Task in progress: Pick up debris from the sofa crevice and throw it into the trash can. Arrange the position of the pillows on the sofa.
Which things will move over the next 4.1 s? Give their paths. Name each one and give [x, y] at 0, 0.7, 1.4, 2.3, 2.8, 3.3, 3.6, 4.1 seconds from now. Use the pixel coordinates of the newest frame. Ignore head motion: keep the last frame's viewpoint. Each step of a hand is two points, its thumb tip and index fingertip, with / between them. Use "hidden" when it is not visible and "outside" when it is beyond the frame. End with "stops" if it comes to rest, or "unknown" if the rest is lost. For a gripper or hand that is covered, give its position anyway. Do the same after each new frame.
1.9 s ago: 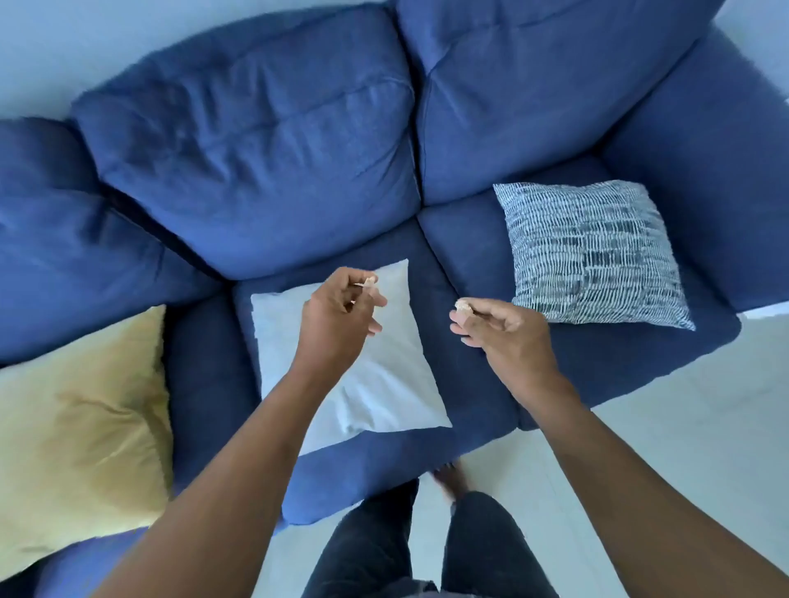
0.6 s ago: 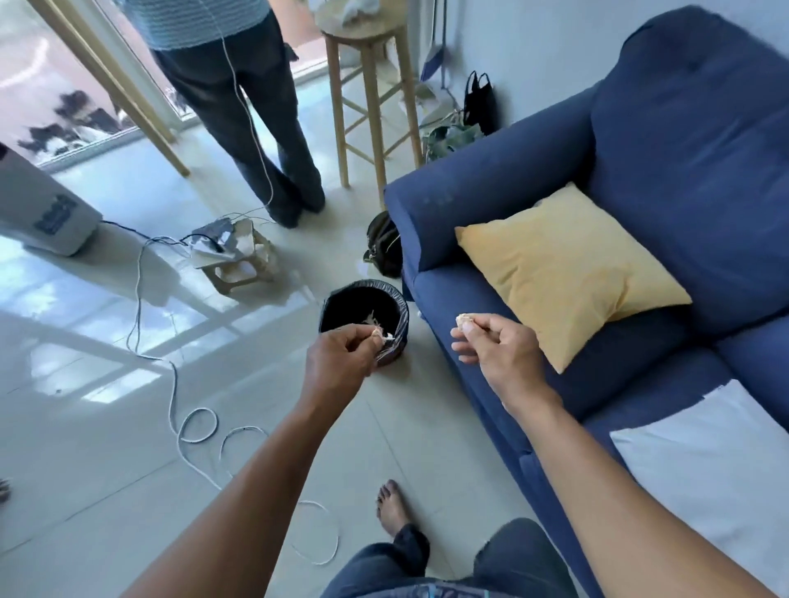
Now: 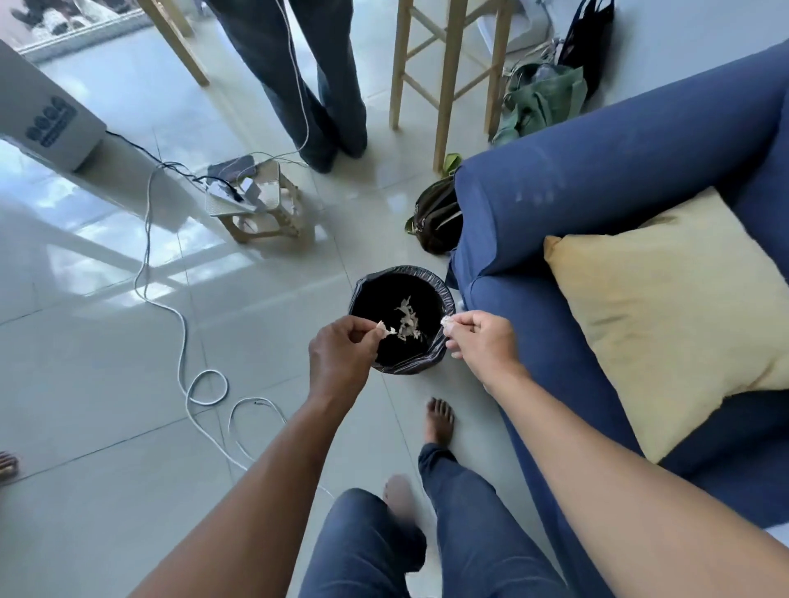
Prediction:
left hand: [384, 326]/[381, 334] [363, 299]/[369, 296] [506, 325]/[515, 292] outside outside outside outside outside
right hand: [448, 326]/[448, 330] [435, 298]/[429, 293] [608, 356]/[626, 346] outside outside outside outside outside

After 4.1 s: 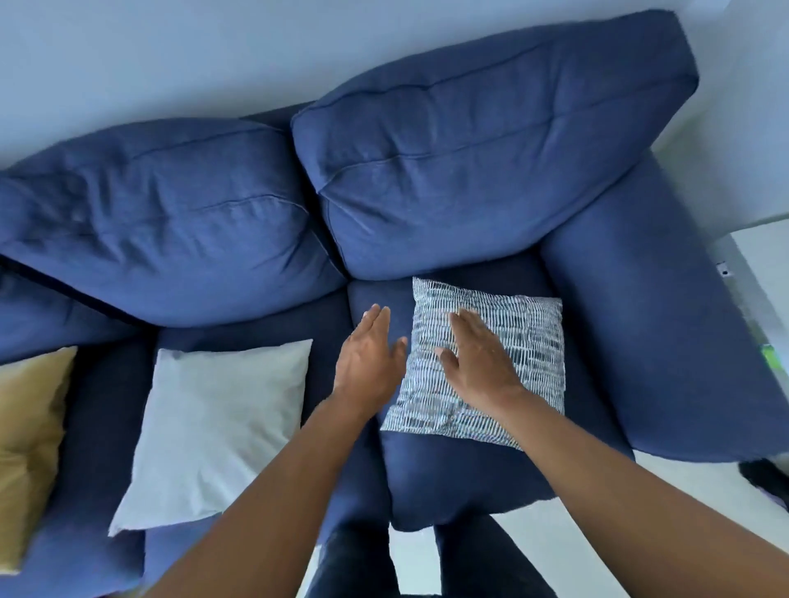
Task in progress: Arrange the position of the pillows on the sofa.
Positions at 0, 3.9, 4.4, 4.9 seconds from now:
crumpled paper scrap: hidden hidden [383, 309] [330, 347]
crumpled paper scrap: hidden [462, 270] [478, 290] [451, 300]
left hand: [401, 337]/[382, 307] [406, 283]/[403, 279] [382, 306]/[382, 305] [330, 343]/[334, 343]
right hand: [442, 342]/[455, 309] [453, 275]/[452, 279] [481, 296]/[468, 289] [465, 309]/[446, 297]

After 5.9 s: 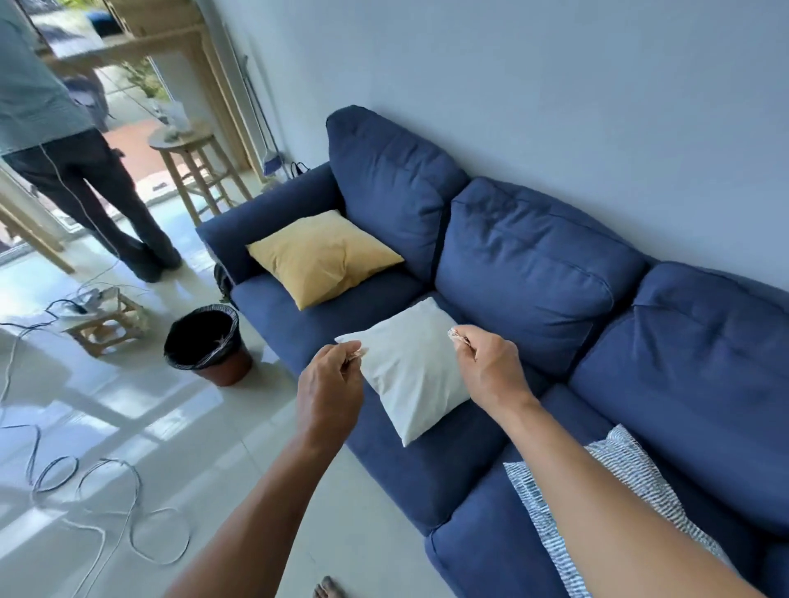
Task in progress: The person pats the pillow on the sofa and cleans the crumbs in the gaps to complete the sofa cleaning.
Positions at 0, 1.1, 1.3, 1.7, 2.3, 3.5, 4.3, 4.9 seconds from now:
crumpled paper scrap: [359, 353] [118, 299] [104, 276] [87, 258] [117, 278] hidden hidden hidden
crumpled paper scrap: [456, 335] [184, 265] [167, 246] [135, 236] [143, 264] hidden hidden hidden
left hand: [353, 358]/[360, 348] [113, 302]/[118, 296] [101, 277]/[105, 272] [83, 259]/[87, 256] [114, 278]/[120, 280] [139, 234]/[139, 230] [244, 255]/[263, 237] [342, 373]/[375, 352]
right hand: [462, 340]/[452, 340] [184, 263]/[186, 271] [166, 243]/[166, 249] [133, 234]/[133, 240] [144, 262]/[145, 266] [170, 223]/[182, 220] [264, 262]/[294, 258] [355, 426]/[400, 446]

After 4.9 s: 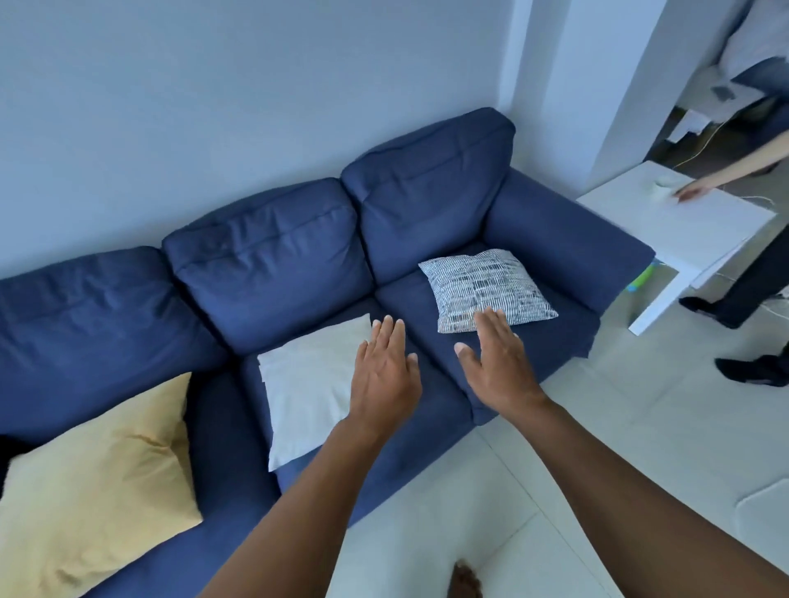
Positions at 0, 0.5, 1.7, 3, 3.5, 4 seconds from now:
left hand: [411, 351]/[398, 318] [479, 293]/[471, 267] [536, 233]/[528, 225] unknown
right hand: [464, 343]/[482, 312] [524, 293]/[541, 271] [551, 247]/[556, 243] unknown

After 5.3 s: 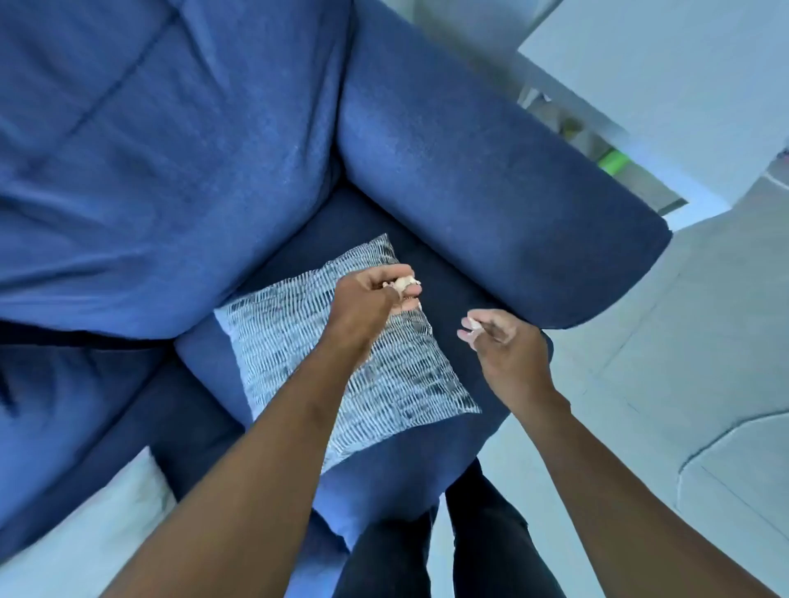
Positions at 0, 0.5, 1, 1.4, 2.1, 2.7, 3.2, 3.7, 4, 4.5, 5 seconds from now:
crumpled paper scrap: [403, 285] [278, 399] outside hidden hidden outside outside hidden hidden hidden hidden
crumpled paper scrap: [475, 327] [447, 352] outside outside outside outside outside hidden hidden hidden hidden
left hand: [394, 300]/[405, 280] [263, 417]/[274, 395] outside unknown
right hand: [479, 334]/[465, 323] [451, 354]/[433, 348] outside outside unknown

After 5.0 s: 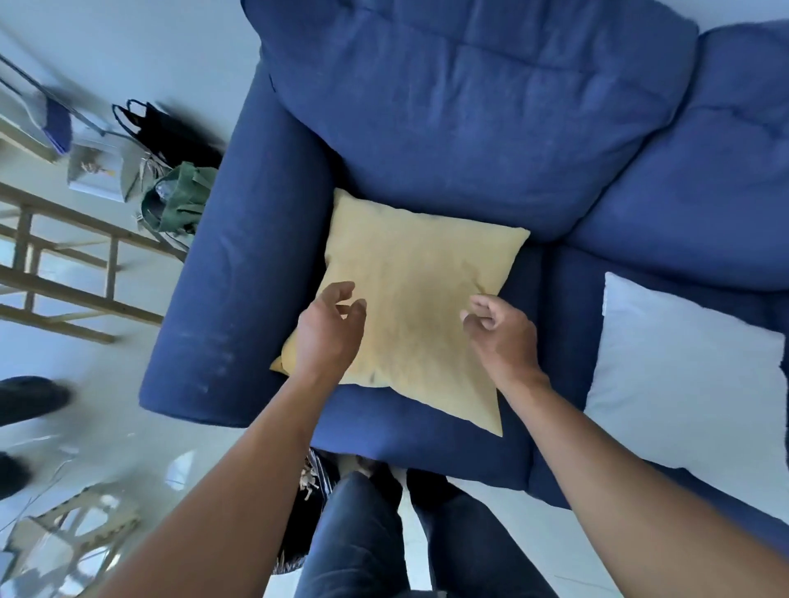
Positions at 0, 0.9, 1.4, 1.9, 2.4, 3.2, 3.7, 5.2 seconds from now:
yellow pillow: [409, 302] [411, 300] [454, 190] [453, 195] [416, 206] stops
white pillow: [690, 388] [690, 388] [690, 388] [690, 388] [690, 388] [705, 388] [751, 365] outside
left hand: [358, 297]/[350, 284] [371, 255]/[362, 260] [388, 231]/[372, 195] [396, 224]/[365, 218] [542, 325]/[524, 331] [694, 357]/[649, 337] [722, 342]/[689, 324] outside
right hand: [466, 313]/[470, 299] [457, 267]/[468, 280] [499, 239]/[521, 223] [515, 234]/[543, 227] [686, 336]/[704, 332] outside outside outside

